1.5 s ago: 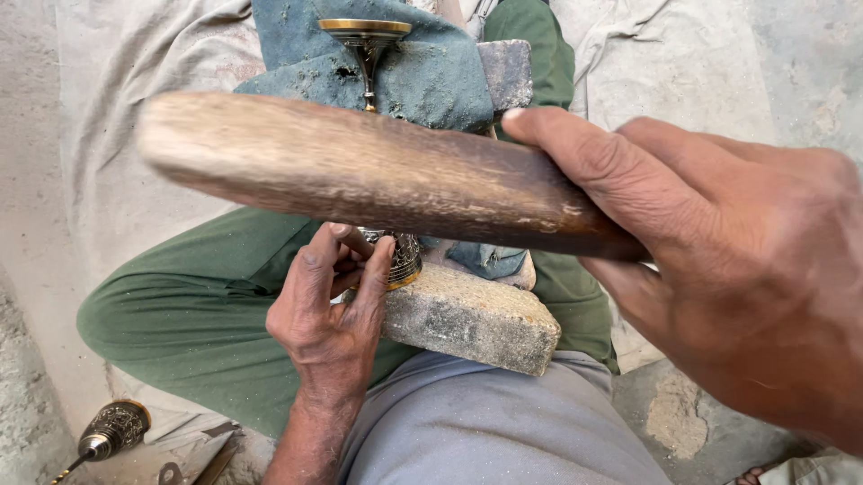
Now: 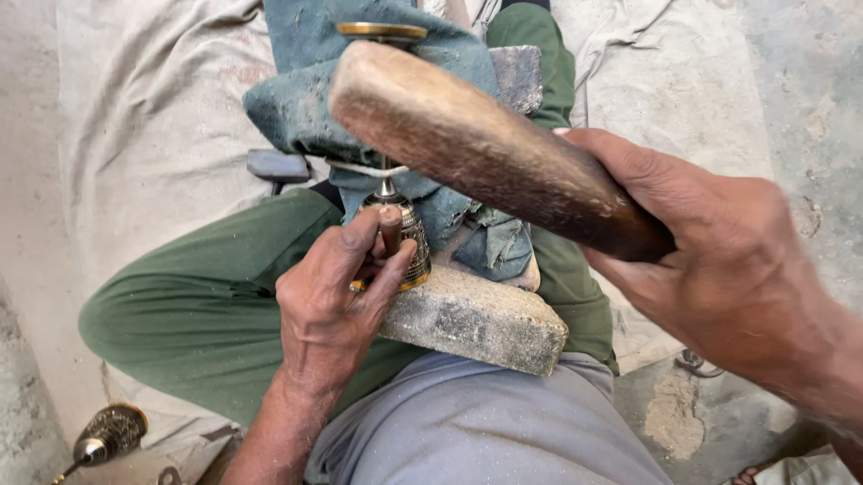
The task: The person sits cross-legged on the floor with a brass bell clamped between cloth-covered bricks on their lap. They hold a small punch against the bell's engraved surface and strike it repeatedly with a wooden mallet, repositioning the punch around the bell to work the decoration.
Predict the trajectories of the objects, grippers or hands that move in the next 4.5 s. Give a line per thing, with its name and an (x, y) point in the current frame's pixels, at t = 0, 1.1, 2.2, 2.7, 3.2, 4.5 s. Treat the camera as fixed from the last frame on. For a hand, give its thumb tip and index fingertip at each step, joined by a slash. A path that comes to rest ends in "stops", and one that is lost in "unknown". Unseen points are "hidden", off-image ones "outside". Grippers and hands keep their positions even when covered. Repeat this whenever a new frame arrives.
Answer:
wooden mallet stick: (506, 155) (447, 210) (379, 185) (515, 139) (504, 170) (482, 166)
small brown punch: (391, 232) (348, 251) (363, 248) (336, 226) (359, 229) (368, 214)
left hand: (410, 250)/(384, 212) (383, 250)/(344, 231) (355, 260)/(347, 236) (363, 243)/(336, 203) (391, 228)/(345, 204) (391, 219)/(356, 180)
right hand: (576, 250)/(561, 150) (578, 233)/(537, 149) (462, 257)/(454, 229) (497, 234)/(514, 182) (607, 196)/(565, 90) (572, 171)/(540, 77)

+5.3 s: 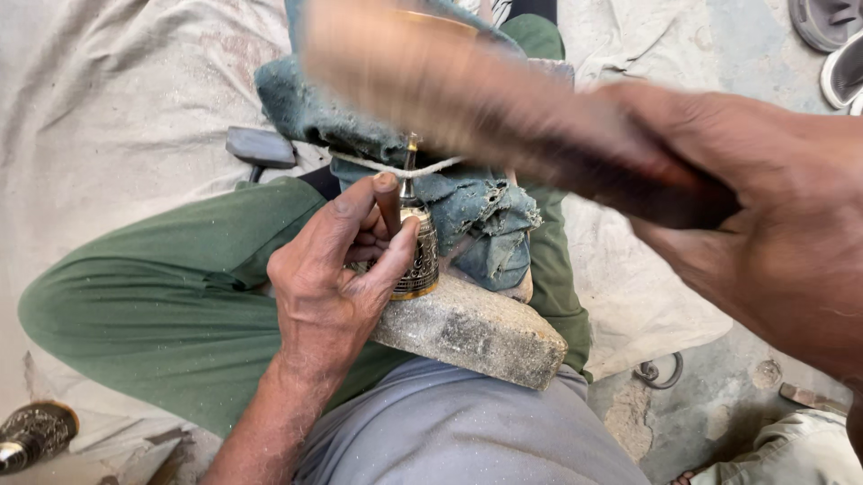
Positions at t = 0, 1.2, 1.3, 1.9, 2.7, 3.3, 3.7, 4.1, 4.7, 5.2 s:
wooden mallet stick: (519, 121) (549, 114) (767, 102) (516, 137) (540, 170) (525, 119) (544, 88) (568, 103) (542, 125) (569, 171)
small brown punch: (390, 205) (389, 216) (374, 203) (382, 195) (393, 199) (396, 188) (399, 189) (393, 185) (413, 196) (422, 202)
left hand: (412, 228)/(382, 178) (415, 231)/(386, 184) (406, 219)/(373, 169) (416, 225)/(378, 167) (417, 219)/(387, 170) (416, 218)/(393, 154) (418, 217)/(395, 155) (418, 217)/(392, 163) (428, 227)/(409, 177) (430, 229)/(413, 183)
right hand: (604, 198)/(585, 108) (623, 212)/(636, 124) (623, 173)/(671, 88) (620, 187)/(603, 87) (624, 194)/(610, 104) (615, 197)/(602, 103) (626, 194)/(603, 108) (623, 192)/(620, 96) (626, 204)/(621, 118) (644, 229)/(622, 149)

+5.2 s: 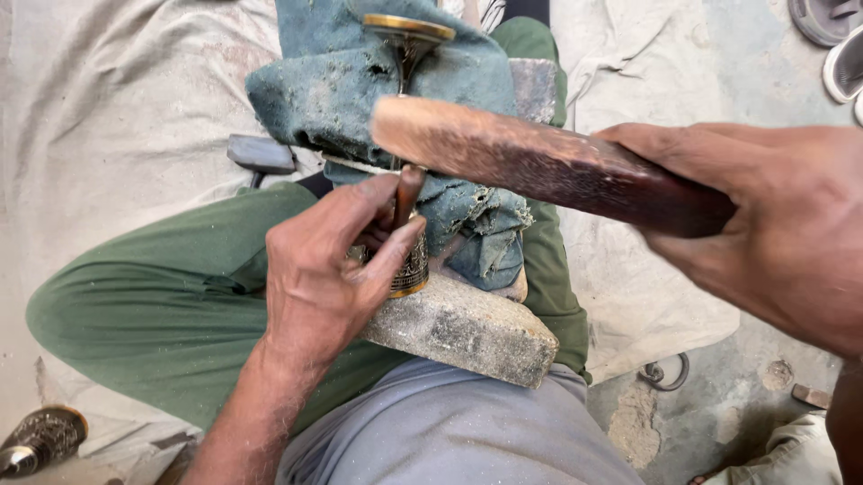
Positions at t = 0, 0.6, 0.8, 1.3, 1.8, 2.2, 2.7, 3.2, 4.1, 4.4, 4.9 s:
wooden mallet stick: (553, 164) (644, 210) (636, 254) (666, 271) (680, 263) (663, 262) (586, 268) (695, 232) (636, 223) (631, 221) (613, 220)
small brown punch: (406, 198) (447, 238) (459, 240) (463, 257) (449, 223) (467, 245) (465, 248) (462, 235) (450, 226) (448, 226) (439, 225)
left hand: (414, 226)/(396, 179) (431, 275)/(465, 219) (435, 278)/(482, 223) (442, 269)/(466, 244) (435, 269)/(471, 216) (443, 272)/(478, 234) (442, 271)/(477, 231) (436, 267)/(474, 218) (429, 265)/(461, 210) (428, 265)/(465, 210) (422, 265)/(458, 203)
right hand: (630, 221)/(605, 140) (579, 291)/(594, 247) (576, 299)/(584, 284) (594, 286)/(600, 269) (586, 294)/(596, 279) (590, 288)/(603, 267) (595, 287)/(603, 268) (604, 272)/(616, 249) (614, 256)/(618, 231) (623, 254)/(625, 227) (626, 247)/(626, 222)

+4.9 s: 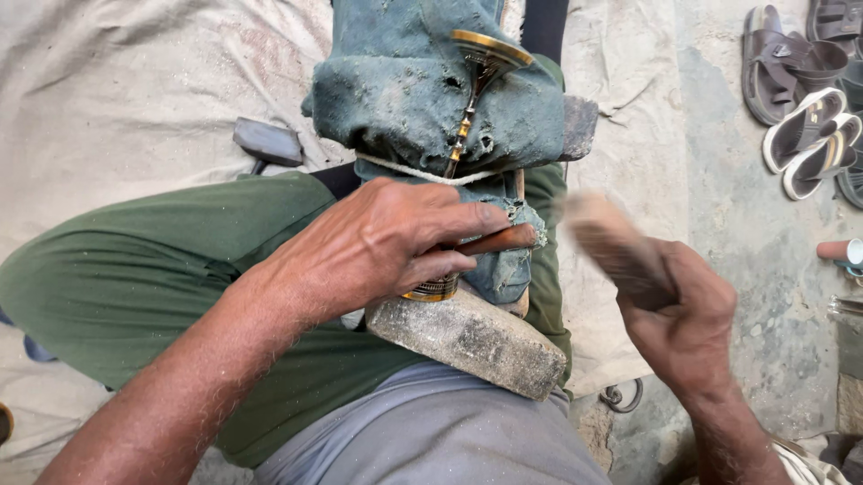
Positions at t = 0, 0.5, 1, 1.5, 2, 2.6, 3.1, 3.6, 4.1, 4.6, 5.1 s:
wooden mallet stick: (623, 253) (668, 242) (677, 196) (553, 131) (542, 177) (567, 151) (549, 182) (540, 192) (598, 138) (723, 90) (522, 158)
small brown punch: (492, 241) (488, 238) (399, 233) (404, 231) (432, 237) (436, 234) (442, 235) (445, 237) (447, 234) (412, 226) (422, 230)
left hand: (469, 276)/(515, 223) (464, 274)/(510, 223) (424, 256)/(400, 206) (436, 251)/(399, 216) (448, 259)/(426, 216) (449, 262)/(430, 219) (448, 263)/(436, 212) (449, 263)/(444, 210) (450, 263)/(445, 214) (437, 252)/(415, 208) (441, 255)/(416, 220)
right hand: (631, 279)/(636, 256) (639, 267)/(647, 240) (623, 248)/(635, 226) (650, 186)/(657, 139) (671, 203)/(654, 145) (649, 210)/(649, 166) (644, 218)/(641, 179) (639, 217)/(630, 182) (620, 217)/(614, 175) (634, 192)/(650, 168) (651, 170)/(642, 141)

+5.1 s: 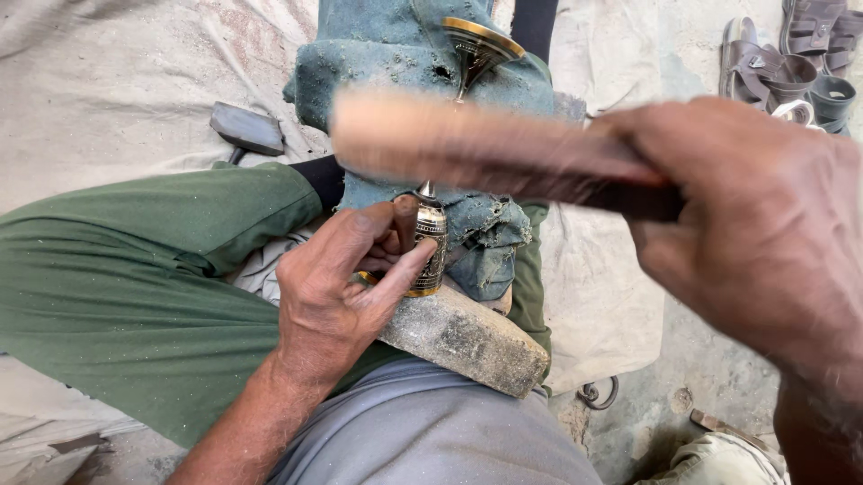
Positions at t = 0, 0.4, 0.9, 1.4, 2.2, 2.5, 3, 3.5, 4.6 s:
wooden mallet stick: (510, 154) (696, 131) (581, 237) (558, 277) (634, 185) (599, 268) (613, 315) (598, 321) (569, 332)
small brown punch: (406, 224) (336, 234) (310, 255) (308, 229) (480, 214) (497, 239) (504, 244) (505, 250) (503, 260)
left hand: (425, 250)/(400, 214) (383, 247)/(351, 210) (337, 266)/(309, 234) (347, 254)/(322, 222) (465, 251)/(496, 192) (474, 266)/(522, 224) (470, 273)/(530, 236) (476, 269)/(520, 231) (488, 265)/(515, 260)
right hand: (637, 170)/(628, 141) (584, 224)/(602, 199) (493, 257)/(521, 242) (485, 271)/(512, 259) (549, 242)/(576, 220) (541, 330)/(560, 306) (550, 335)/(571, 325) (556, 341)/(576, 334) (547, 346)/(568, 338)

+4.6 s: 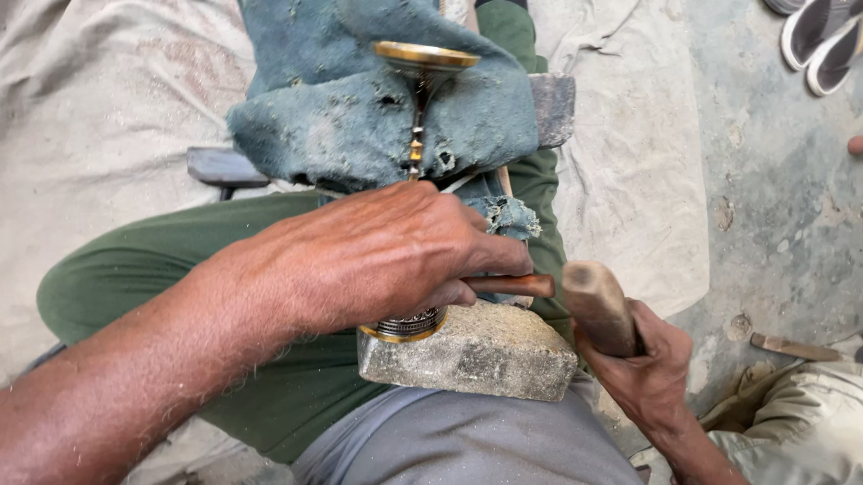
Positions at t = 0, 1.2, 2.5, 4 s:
wooden mallet stick: (600, 310) (674, 330) (660, 243) (605, 242)
small brown punch: (507, 284) (515, 295) (504, 252) (475, 259)
left hand: (490, 294)/(521, 280) (464, 304)/(532, 283) (471, 286)/(502, 242) (459, 291)/(478, 237)
right hand: (579, 327)/(600, 316) (589, 323)/(611, 312) (582, 302)/(595, 292) (652, 269)/(659, 238)

